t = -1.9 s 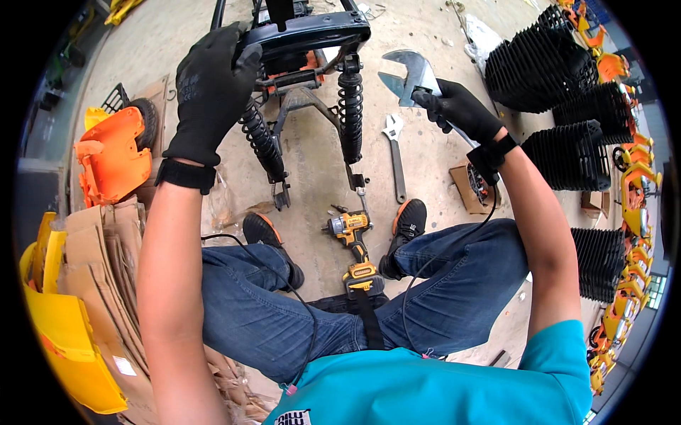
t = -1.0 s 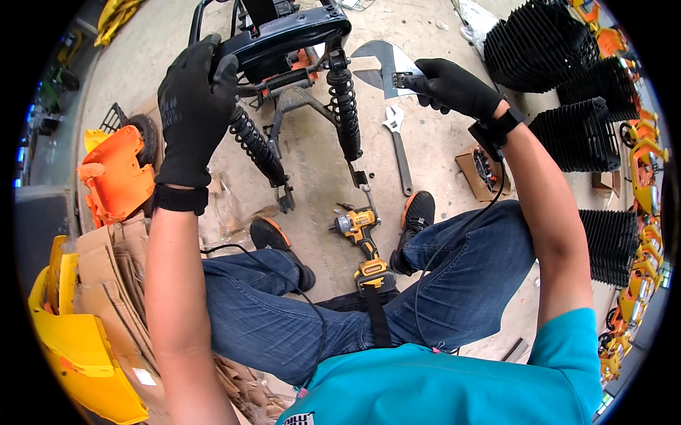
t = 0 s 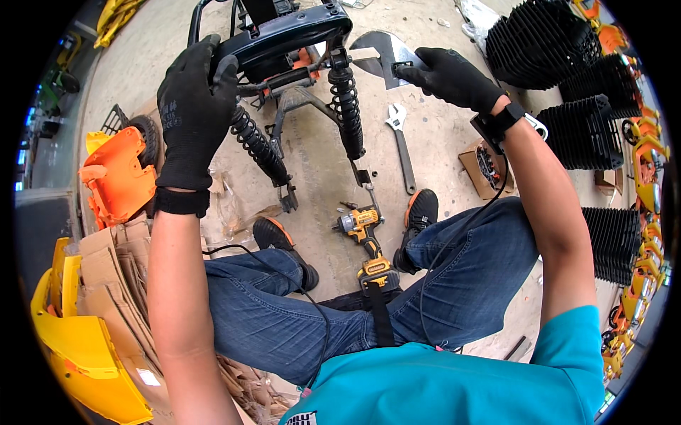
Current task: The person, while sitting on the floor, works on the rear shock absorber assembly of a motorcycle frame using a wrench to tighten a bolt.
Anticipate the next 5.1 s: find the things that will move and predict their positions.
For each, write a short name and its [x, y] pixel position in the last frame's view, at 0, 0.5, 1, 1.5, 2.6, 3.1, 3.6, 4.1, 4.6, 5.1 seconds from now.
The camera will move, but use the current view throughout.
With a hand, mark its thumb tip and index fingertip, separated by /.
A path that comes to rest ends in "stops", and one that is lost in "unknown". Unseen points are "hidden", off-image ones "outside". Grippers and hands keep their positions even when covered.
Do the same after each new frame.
large silver adjustable wrench: [402, 64] [403, 64] [401, 66] [399, 66] [400, 67] [398, 69] [397, 67] [397, 69] [389, 80] [425, 159]
left hand: [230, 61]/[217, 39] [231, 58]/[218, 38] [232, 58]/[218, 38] [232, 58]/[219, 38] [232, 58]/[218, 39] [231, 59]/[217, 41] [228, 58]/[214, 39] [226, 59]/[214, 38] [232, 56]/[219, 39] [280, 82]/[251, 35]
right hand: [407, 74]/[416, 74] [411, 76]/[414, 67] [408, 77]/[410, 69] [408, 74]/[417, 66] [409, 76]/[415, 69] [408, 81]/[417, 70] [408, 79]/[414, 69] [413, 81]/[414, 73] [396, 103]/[405, 92] [395, 118]/[398, 110]

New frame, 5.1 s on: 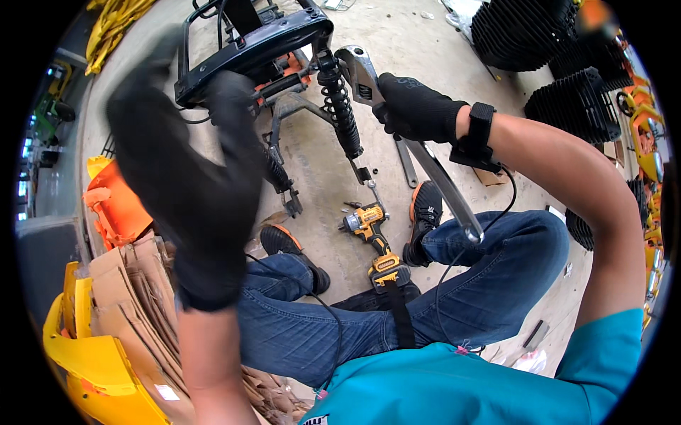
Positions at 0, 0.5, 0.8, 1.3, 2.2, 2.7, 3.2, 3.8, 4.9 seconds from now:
large silver adjustable wrench: [417, 149] [423, 149] [433, 149] [433, 142] [409, 161] [429, 146] [425, 144] [438, 167] [438, 167]
left hand: [262, 87]/[230, 45] [373, 179]/[363, 162] [345, 138]/[329, 123] [149, 106]/[153, 104] [200, 129]/[203, 123] [197, 128]/[201, 121] [189, 135]/[191, 123] [190, 132]/[194, 125] [208, 125]/[213, 117]
right hand: [383, 112]/[385, 104] [393, 115]/[395, 114] [398, 105]/[407, 120] [430, 147]/[437, 152] [412, 166]/[416, 166] [425, 152]/[430, 152] [430, 149]/[430, 150] [394, 163]/[404, 160] [401, 170]/[411, 164]

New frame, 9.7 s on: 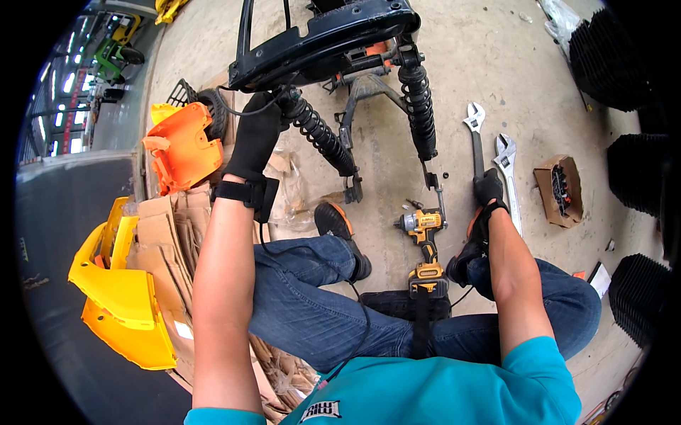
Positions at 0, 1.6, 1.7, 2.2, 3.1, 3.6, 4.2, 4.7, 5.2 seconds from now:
left hand: [279, 98]/[290, 91] [277, 98]/[283, 100] [278, 95]/[285, 98] [294, 99]/[296, 96] [249, 65]/[258, 51] [261, 77]/[264, 74] [386, 215]/[388, 189] [465, 238]/[469, 217] [142, 54]/[143, 69]
right hand: [477, 177]/[487, 175] [476, 176]/[487, 174] [477, 177]/[488, 174] [472, 180]/[481, 181] [462, 73]/[462, 68] [449, 128]/[444, 113] [411, 213]/[409, 180] [472, 138]/[470, 139] [654, 286]/[654, 287]

